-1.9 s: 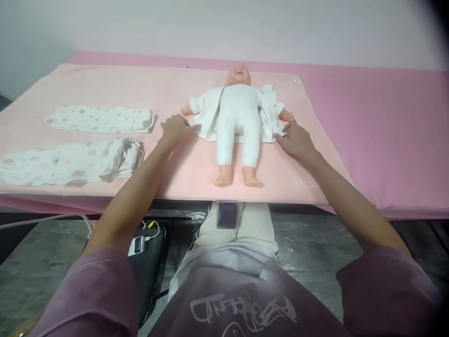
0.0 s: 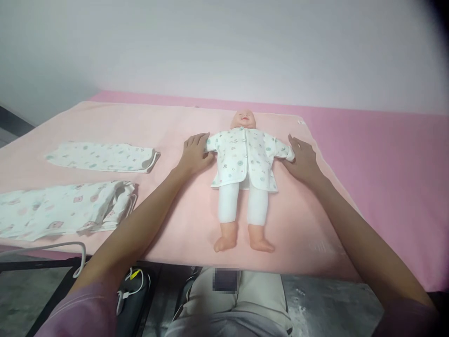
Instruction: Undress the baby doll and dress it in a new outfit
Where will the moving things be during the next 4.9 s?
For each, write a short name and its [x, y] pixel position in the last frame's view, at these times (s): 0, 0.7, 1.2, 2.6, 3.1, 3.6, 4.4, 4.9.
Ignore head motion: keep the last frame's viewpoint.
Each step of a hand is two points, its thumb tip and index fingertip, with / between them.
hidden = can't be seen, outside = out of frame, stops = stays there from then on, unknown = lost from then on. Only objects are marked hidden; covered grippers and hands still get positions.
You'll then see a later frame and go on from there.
left hand: [214, 152]/[213, 136] [246, 161]/[242, 160] [244, 162]/[242, 161] unknown
right hand: [281, 158]/[289, 137] [247, 172]/[257, 168] [248, 160]/[250, 161] [246, 160]/[255, 157] [246, 162]/[255, 160] [250, 157]/[253, 157] [245, 154]/[256, 152] [245, 144]/[253, 139]

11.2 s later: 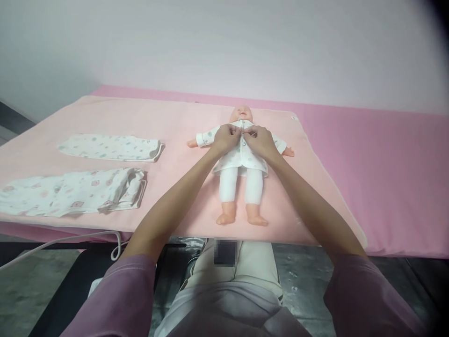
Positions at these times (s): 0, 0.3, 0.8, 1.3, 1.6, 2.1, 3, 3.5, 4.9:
left hand: [240, 130]/[237, 137] [240, 139]/[238, 140] [242, 144]/[237, 149] [243, 144]/[241, 146] [235, 159]/[231, 155] [202, 252]/[201, 247] [221, 239]/[218, 236] [220, 241]/[222, 241] [219, 241]/[221, 239]
right hand: [246, 135]/[242, 135] [244, 144]/[247, 143] [246, 147]/[247, 148] [249, 153]/[249, 149] [256, 157]/[258, 157] unknown

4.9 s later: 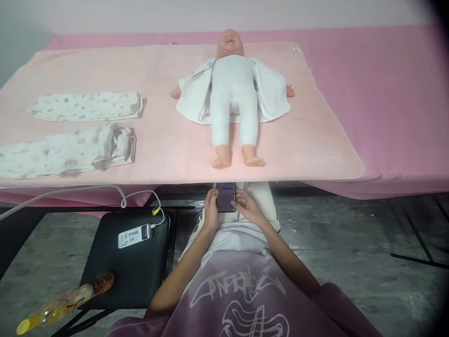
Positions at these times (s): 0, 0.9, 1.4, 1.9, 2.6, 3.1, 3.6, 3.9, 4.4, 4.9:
left hand: [218, 191]/[220, 190] [222, 190]/[219, 190] [224, 191]/[220, 190] [216, 191]/[220, 192] [218, 189]/[219, 189] [219, 189]/[220, 188] [214, 187]/[216, 188] [202, 192]/[205, 190] [115, 149]/[112, 144] [137, 148]/[121, 143]
right hand: [230, 204]/[232, 193] [229, 204]/[232, 194] [229, 205]/[232, 193] [229, 205]/[232, 194] [229, 201]/[232, 193] [228, 188]/[235, 193] [235, 188]/[237, 194] [245, 196]/[247, 202] [247, 202]/[252, 212] [231, 188]/[238, 186]

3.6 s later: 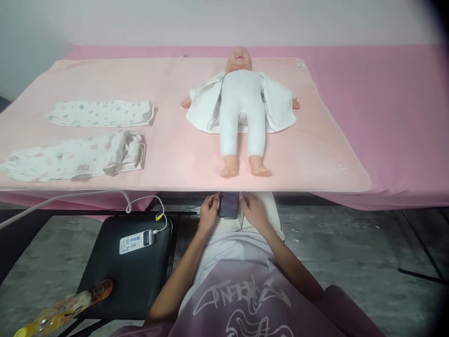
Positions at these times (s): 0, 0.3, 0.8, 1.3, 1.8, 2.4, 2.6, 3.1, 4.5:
left hand: [220, 195]/[221, 195] [209, 200]/[210, 198] [129, 156]/[126, 151] [148, 155]/[133, 150] [217, 198]/[218, 198] [224, 199]/[221, 197] [225, 200]/[221, 197] [223, 199]/[221, 197] [210, 199]/[212, 200]
right hand: [241, 196]/[242, 202] [251, 205]/[253, 211] [253, 211]/[257, 222] [237, 196]/[243, 194] [235, 209]/[239, 194] [238, 206]/[239, 194] [239, 205]/[239, 195] [239, 204]/[239, 194] [251, 205]/[251, 208]

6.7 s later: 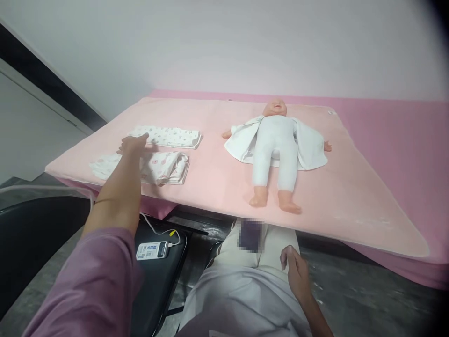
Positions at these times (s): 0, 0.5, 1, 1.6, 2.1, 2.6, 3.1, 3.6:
white baby pants with green dots: hidden hidden [317, 192] [345, 303] [369, 285] [322, 147] [305, 138] [298, 148]
right hand: [288, 248]/[283, 265] [284, 247]/[284, 260] outside/[384, 265] outside unknown

